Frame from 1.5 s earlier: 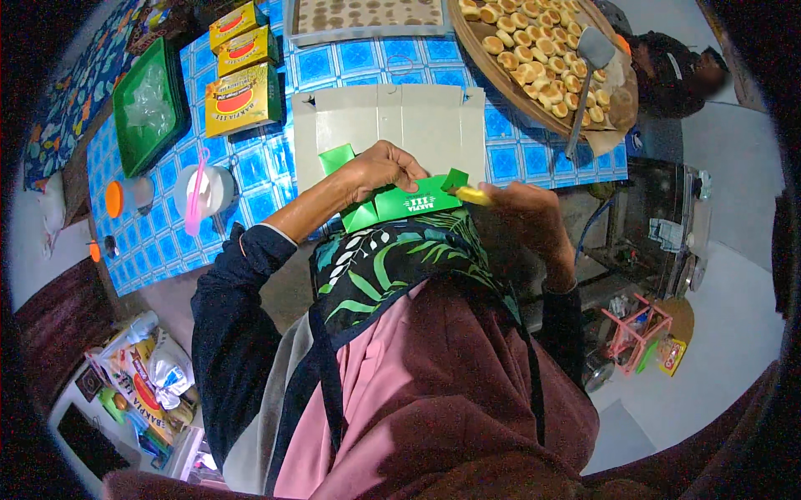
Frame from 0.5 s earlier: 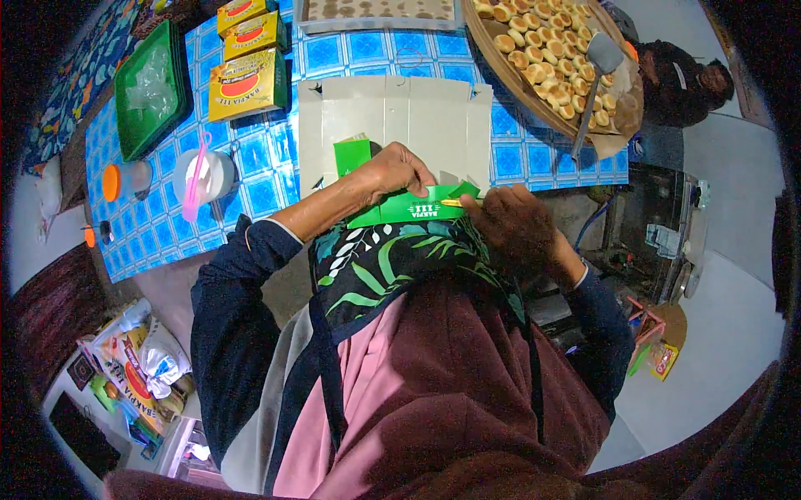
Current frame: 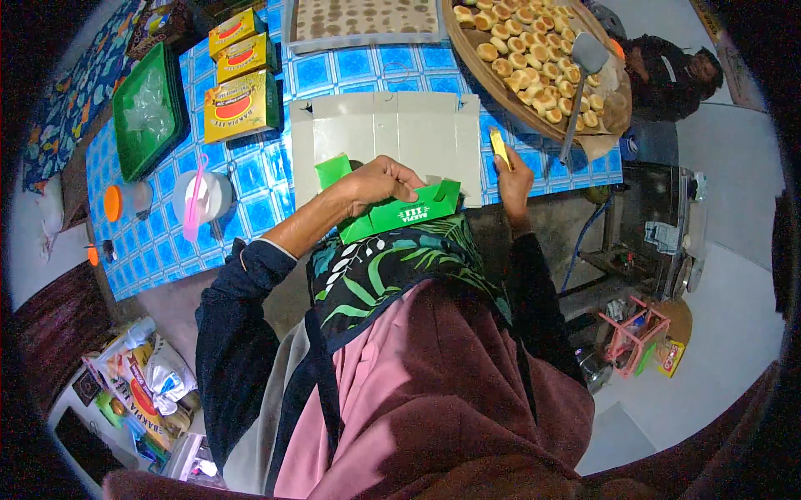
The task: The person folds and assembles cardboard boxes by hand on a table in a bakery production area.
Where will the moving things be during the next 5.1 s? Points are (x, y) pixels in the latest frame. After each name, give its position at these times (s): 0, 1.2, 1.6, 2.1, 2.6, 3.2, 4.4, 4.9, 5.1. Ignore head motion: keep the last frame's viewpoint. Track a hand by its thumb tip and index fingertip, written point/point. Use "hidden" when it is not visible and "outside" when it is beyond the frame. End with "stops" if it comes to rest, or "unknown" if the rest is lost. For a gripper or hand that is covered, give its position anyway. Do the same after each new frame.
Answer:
yellow and green bakpia box: (398, 210) (386, 216) (382, 218) (374, 216) (359, 222) (367, 201) (408, 192) (395, 162) (407, 158)
left hand: (411, 199)/(423, 194) (412, 201)/(424, 197) (411, 203)/(423, 200) (409, 203)/(416, 199) (392, 212)/(398, 209) (378, 182)/(383, 182) (347, 215)/(358, 214) (370, 187)/(356, 151) (373, 174)/(361, 142)
right hand: (497, 158)/(505, 145) (435, 211)/(432, 204) (434, 216)/(431, 206) (429, 228)/(432, 224) (411, 229)/(416, 223) (398, 203)/(400, 198) (444, 204)/(440, 172) (433, 186)/(447, 157) (429, 184)/(434, 158)

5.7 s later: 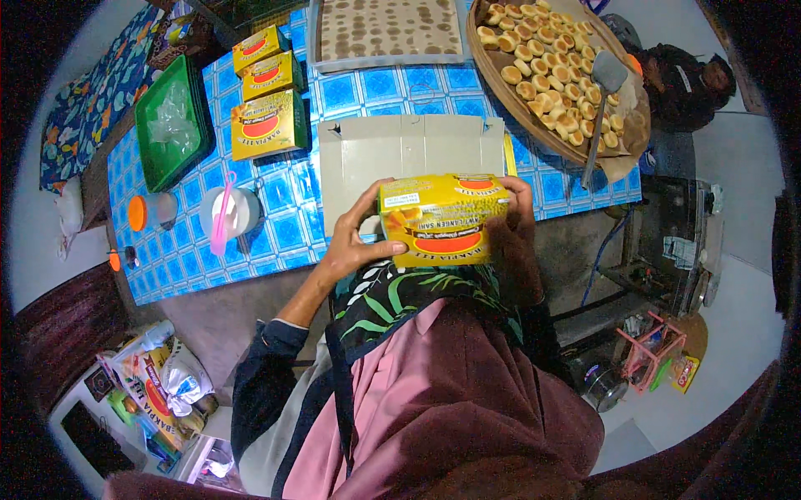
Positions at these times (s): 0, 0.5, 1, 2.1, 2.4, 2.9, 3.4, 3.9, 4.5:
yellow and green bakpia box: (443, 221) (437, 250) (392, 268) (242, 136) (236, 129) (138, 186) (307, 204) (247, 213) (224, 203)
large yellow bakpia box: (267, 124) (267, 124) (267, 124) (267, 124) (280, 144) (319, 176) (365, 215) (303, 226) (268, 218)
white tub with pink utensil: (230, 211) (230, 211) (230, 211) (230, 211) (230, 211) (230, 211) (230, 211) (224, 208) (183, 240)
left hand: (405, 248)/(388, 180) (407, 222)/(392, 187) (406, 217)/(390, 206) (215, 116)/(231, 121) (241, 114)/(256, 117) (150, 194)/(147, 174) (245, 244)/(250, 245) (246, 208)/(246, 217) (205, 224)/(212, 220)
right hand: (485, 219)/(495, 177) (482, 232)/(490, 209) (470, 218)/(472, 206) (305, 114)/(320, 100) (284, 126)/(302, 111) (209, 183)/(216, 127) (405, 210)/(396, 193) (333, 210)/(338, 184) (280, 200)/(312, 174)

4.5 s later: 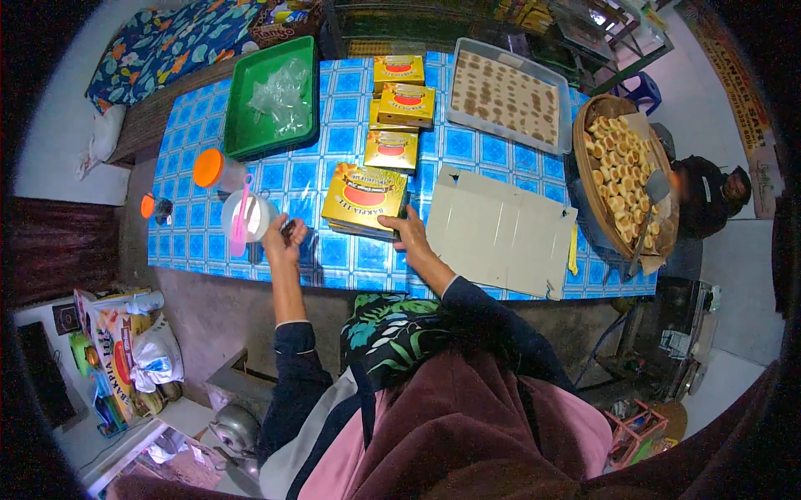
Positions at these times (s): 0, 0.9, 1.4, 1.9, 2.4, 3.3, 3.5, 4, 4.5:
yellow and green bakpia box: (365, 197) (376, 193) (376, 193) (376, 199) (382, 196) (398, 191) stops
large yellow bakpia box: (358, 230) hidden hidden hidden hidden hidden hidden (401, 222) (401, 222)
small yellow bakpia box: (392, 150) (392, 150) (401, 154) (411, 55) stops
stack of flat cardboard box blanks: (499, 232) (499, 232) (499, 232) (499, 232) (499, 232) (515, 236) (520, 245) (520, 250) (521, 254)
left hand: (284, 208)/(287, 208) (368, 119)/(376, 130) (385, 123)/(363, 131) (343, 179)/(312, 183) (363, 210)/(363, 211) (449, 244)/(424, 220) (455, 258)/(425, 231) (466, 262)/(432, 240) (457, 247)/(450, 233)
right hand: (389, 218)/(413, 206) (403, 138)/(423, 133) (407, 164)/(426, 153) (438, 49)/(445, 54) (448, 55)/(455, 57) (554, 258)/(567, 258) (557, 256)/(570, 252) (563, 250)/(572, 243) (561, 251)/(571, 245)

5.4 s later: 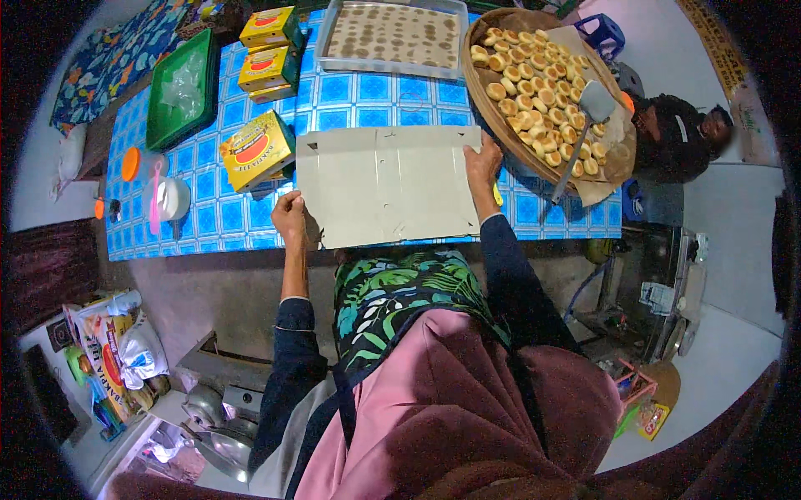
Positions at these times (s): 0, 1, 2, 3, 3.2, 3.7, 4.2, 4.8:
yellow and green bakpia box blank: (390, 184) (394, 199) (404, 198) (408, 165) (417, 177) (415, 190) (415, 210) (398, 228)
left hand: (304, 197)/(302, 191) (429, 144)/(422, 150) (455, 223)/(454, 220) (434, 223)/(436, 210) (412, 231)/(416, 189) (385, 236)/(404, 200) (386, 227)/(392, 220) (385, 236)/(391, 229)
right hand: (471, 144)/(485, 130) (476, 162)/(479, 158) (471, 232)/(476, 229) (445, 231)/(453, 221) (453, 202)/(458, 182) (422, 192)/(427, 170) (421, 210)/(430, 201) (404, 230)/(405, 219)

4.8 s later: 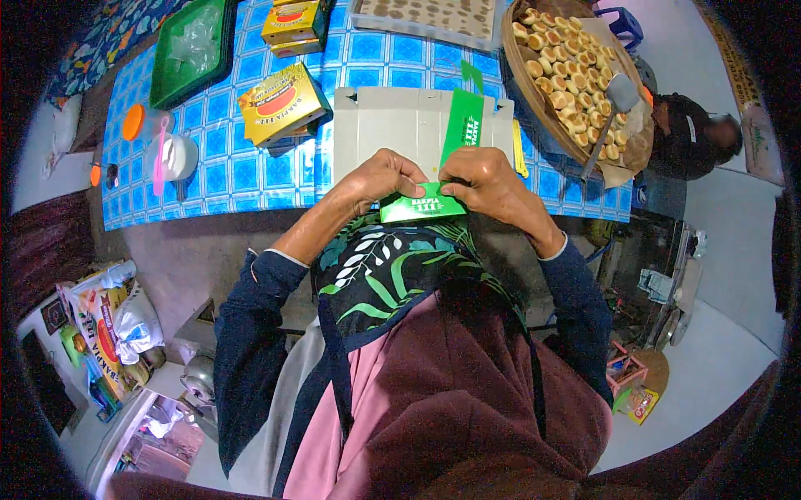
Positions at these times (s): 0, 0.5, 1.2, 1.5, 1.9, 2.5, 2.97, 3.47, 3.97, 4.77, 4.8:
yellow and green bakpia box blank: (438, 190) (436, 205) (438, 209) (444, 210) (476, 151) (420, 195) (416, 210) (408, 219) (411, 225) (409, 218) (412, 218)
left hand: (422, 197)/(427, 191) (424, 203)/(432, 196) (429, 207)/(436, 202) (414, 152)/(418, 168) (464, 149)/(474, 143) (438, 182)/(441, 178) (445, 198)/(449, 194) (435, 209)/(443, 205) (432, 213)/(444, 213) (449, 275)/(462, 266) (451, 276)/(466, 266)
right hand: (448, 192)/(450, 180) (450, 201)/(449, 194) (447, 205)/(444, 189) (452, 212)/(445, 195) (415, 202)/(405, 179) (496, 179)/(497, 157) (472, 200)/(475, 194) (468, 223)/(465, 214) (465, 222)/(463, 214) (480, 196)/(489, 169) (481, 196)/(491, 170)

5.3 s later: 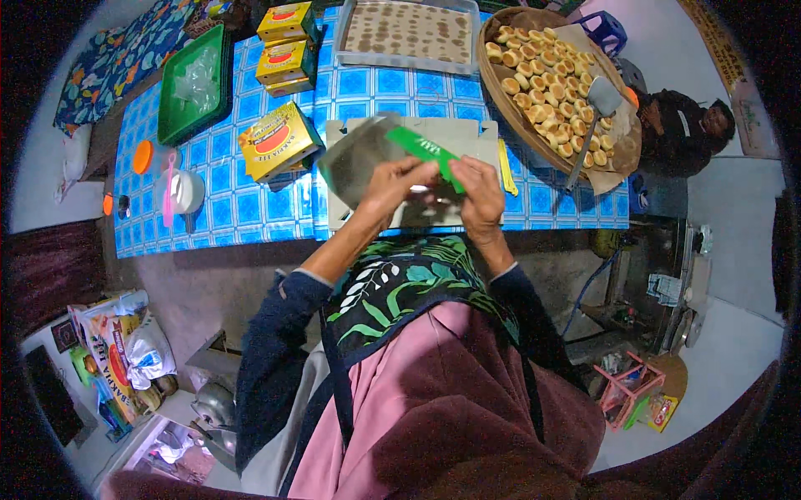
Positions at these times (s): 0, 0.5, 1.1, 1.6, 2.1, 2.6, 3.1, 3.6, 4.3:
yellow and green bakpia box blank: (388, 156) (402, 182) (400, 186) (397, 188) (397, 183) (389, 163) (419, 187) (413, 176) (419, 175)
left hand: (431, 177)/(431, 172) (435, 195)/(437, 193) (443, 207)/(445, 200) (440, 208)/(443, 204) (442, 198)/(446, 192) (436, 188)/(439, 184) (421, 201)/(420, 164) (405, 148)/(405, 143) (423, 164)/(423, 163)
right hand: (467, 180)/(456, 163) (461, 213)/(462, 195) (446, 211)/(452, 204) (452, 211)/(451, 197) (457, 198)/(458, 188) (437, 201)/(450, 188) (429, 211)/(441, 193) (443, 179)/(435, 155) (443, 173)/(441, 161)

